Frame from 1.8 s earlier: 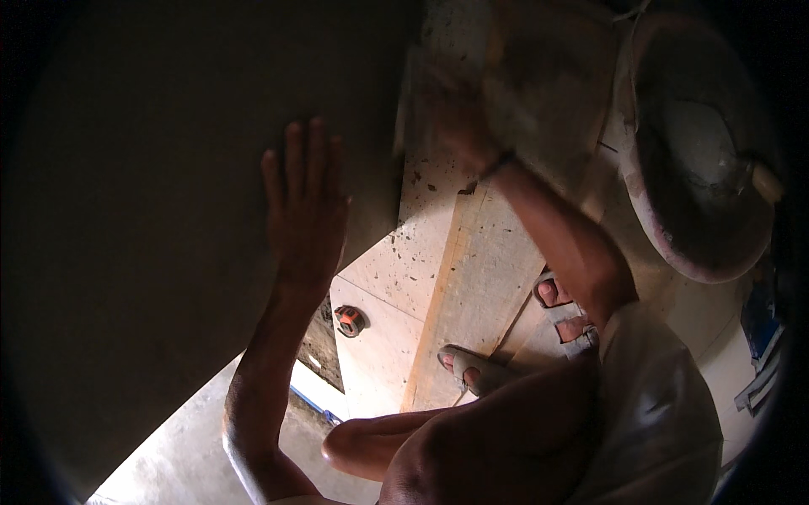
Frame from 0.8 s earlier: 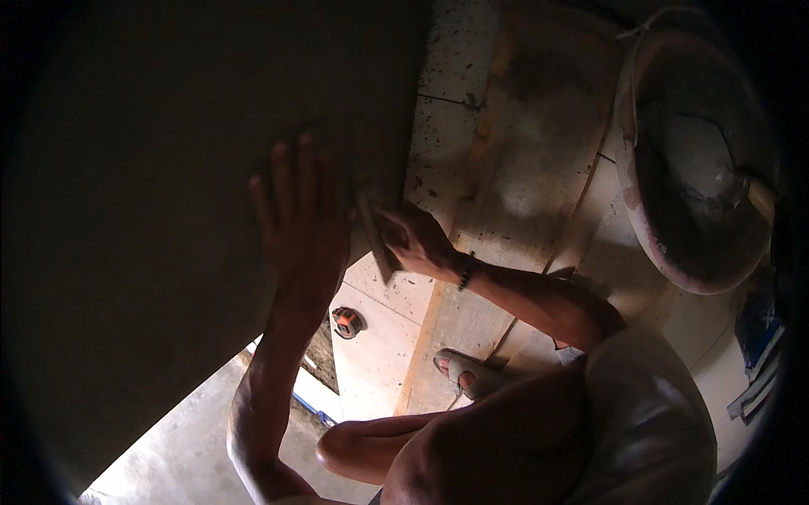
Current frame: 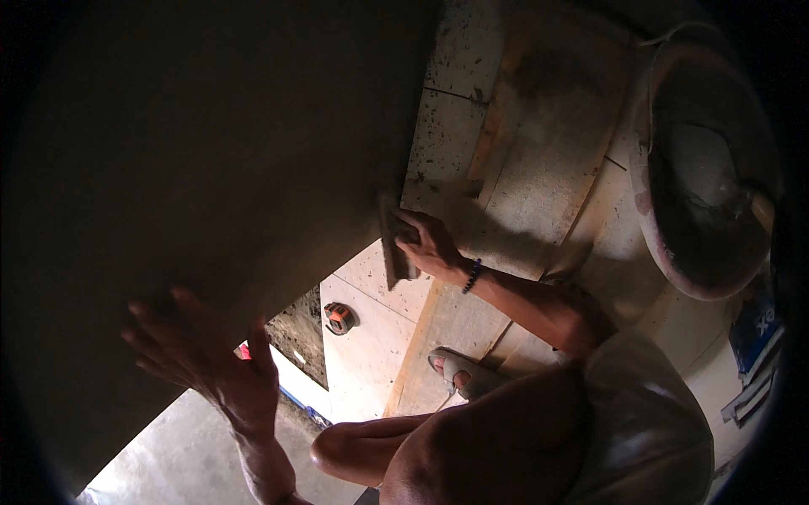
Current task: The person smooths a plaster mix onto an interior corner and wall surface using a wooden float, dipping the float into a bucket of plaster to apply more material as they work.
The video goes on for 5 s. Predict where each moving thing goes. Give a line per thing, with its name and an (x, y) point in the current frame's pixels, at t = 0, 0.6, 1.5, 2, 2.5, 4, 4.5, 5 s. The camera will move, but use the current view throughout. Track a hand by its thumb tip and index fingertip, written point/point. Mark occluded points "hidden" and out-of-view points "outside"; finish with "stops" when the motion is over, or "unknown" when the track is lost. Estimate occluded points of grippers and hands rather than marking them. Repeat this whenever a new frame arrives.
rectangular plastering float: (391, 241) (393, 145) (406, 90) (424, 5) (406, 39) (332, 218) (300, 129) (231, 108)
right hand: (395, 236)/(392, 208) (403, 141)/(395, 124) (410, 83)/(405, 62) outside (413, 36)/(404, 4) (339, 224)/(322, 177) (320, 148)/(296, 102) (259, 113)/(212, 65)

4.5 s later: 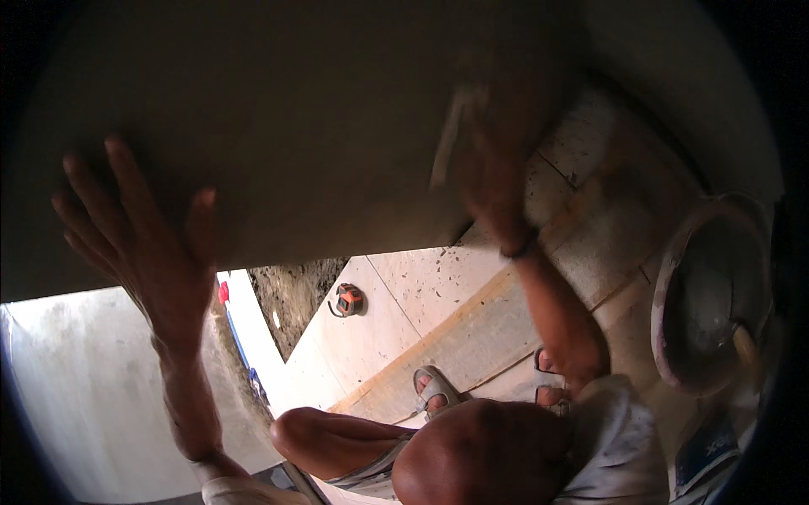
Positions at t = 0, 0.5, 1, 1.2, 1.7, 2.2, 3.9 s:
rectangular plastering float: (455, 133) (429, 84) (370, 96) (336, 209) (294, 156) (308, 200) (427, 75)
left hand: (211, 188)/(119, 132) (166, 206)/(87, 161) (171, 205)/(93, 147) (203, 199)/(134, 129) (286, 261)/(253, 197) (290, 297)/(264, 243) (199, 143)/(130, 70)
right hand: (460, 154)/(464, 112) (443, 102)/(441, 47) (387, 119)/(369, 46) (357, 226)/(323, 193) (327, 187)/(276, 143) (337, 224)/(299, 191) (455, 87)/(457, 50)

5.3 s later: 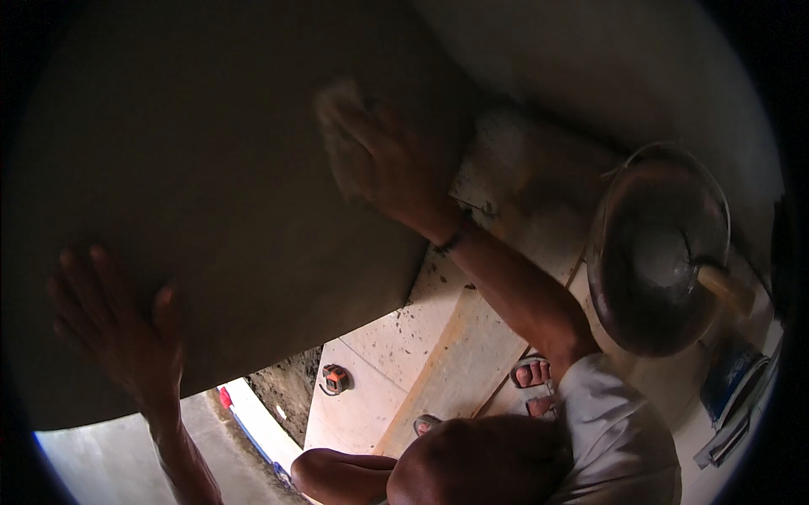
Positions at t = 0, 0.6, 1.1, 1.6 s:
rectangular plastering float: (344, 136) (392, 114) (360, 205) (407, 237)
right hand: (369, 152)/(364, 117) (395, 142)/(392, 116) (372, 209)/(371, 173) (409, 230)/(416, 204)

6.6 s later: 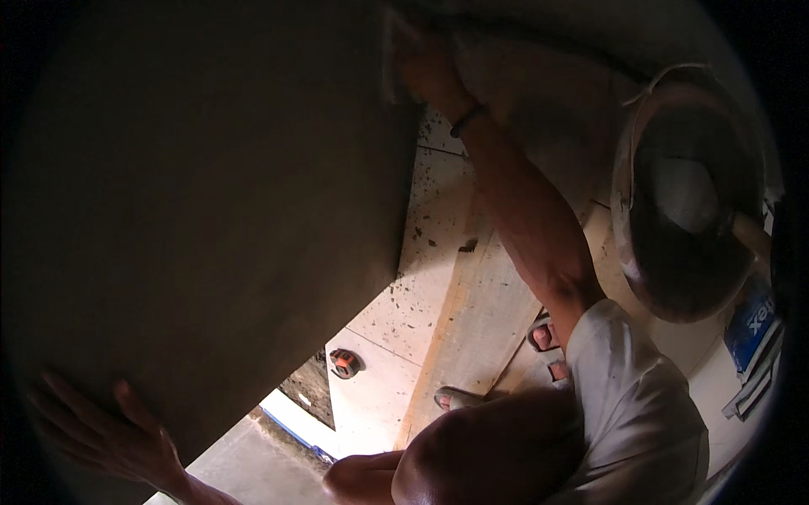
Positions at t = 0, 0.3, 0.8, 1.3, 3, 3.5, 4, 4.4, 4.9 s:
rectangular plastering float: (394, 56) (350, 124) (330, 137) (356, 83) hidden (255, 148) (234, 162) (291, 166) (259, 185)
left hand: (114, 384)/(46, 364) (121, 382)/(49, 361) (124, 381)/(52, 359) (122, 380)/(51, 360) (144, 348)/(75, 321) (380, 416)/(367, 395) (455, 384)/(441, 363) (459, 381)/(445, 359) (467, 370)/(452, 350)
right hand: (392, 49)/(390, 25) (367, 98)/(363, 76) (337, 117)/(334, 86) (365, 92)/(364, 63) (287, 75)/(251, 40) (250, 150)/(197, 126) (236, 163)/(168, 153) (311, 153)/(256, 156) (252, 178)/(194, 161)

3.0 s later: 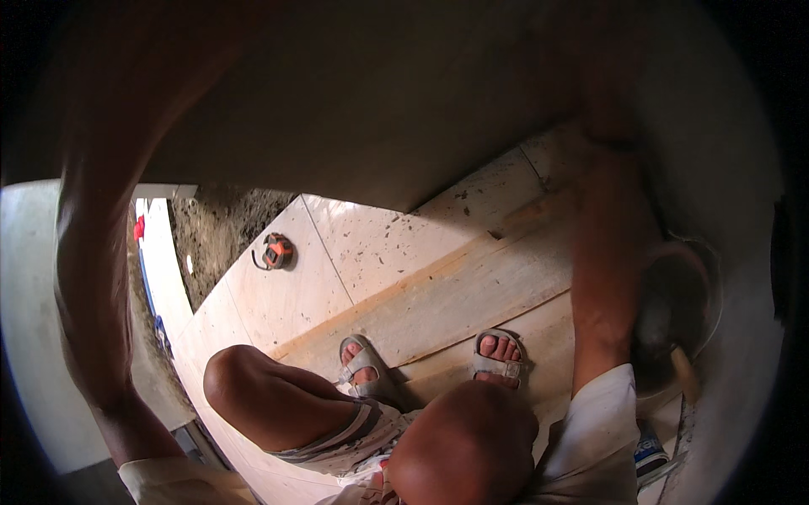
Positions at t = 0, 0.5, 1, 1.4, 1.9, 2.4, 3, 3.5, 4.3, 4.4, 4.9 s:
rectangular plastering float: hidden (505, 43) (512, 36) (494, 74) (486, 58) (490, 40) (514, 1) (558, 25) (535, 59) outside (592, 49)
left hand: outside (332, 314)/(350, 281) (376, 341)/(378, 313) (381, 340)/(383, 313) (395, 335)/(396, 308) (407, 343)/(409, 315) (377, 337)/(380, 311) (291, 289)/(291, 255) unknown
right hand: (545, 40)/(561, 9) (498, 39)/outside (507, 37)/outside (519, 84)/(500, 46) (510, 55)/(510, 6) (483, 14)/outside (533, 14)/outside (551, 37)/(564, 15) (556, 59)/(574, 35) outside (593, 55)/(613, 30)

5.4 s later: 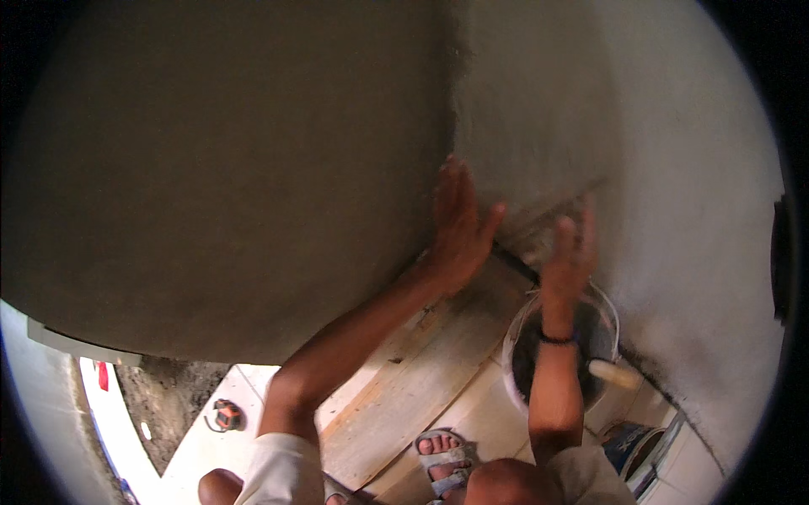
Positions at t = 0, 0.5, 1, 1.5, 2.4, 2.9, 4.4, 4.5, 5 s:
rectangular plastering float: (556, 215) (553, 242) (528, 235) (537, 253) (521, 183) (508, 250) (607, 178) (598, 158) (569, 149)
left hand: (501, 208)/(462, 160) (502, 164)/(467, 144) (496, 177)/(465, 161) (494, 175)/(461, 169) (478, 271)/(456, 247) (471, 318)/(460, 293) (481, 350)/(477, 325) (477, 353)/(474, 327) (482, 358)/(478, 331)
right hand: (563, 216)/(584, 197) (564, 249)/(583, 233) (536, 240)/(559, 216) (541, 261)/(564, 236) (523, 171)/(517, 148) (506, 225)/(498, 213) (609, 190)/(593, 171) (600, 175)/(584, 155) (579, 168)/(564, 149)

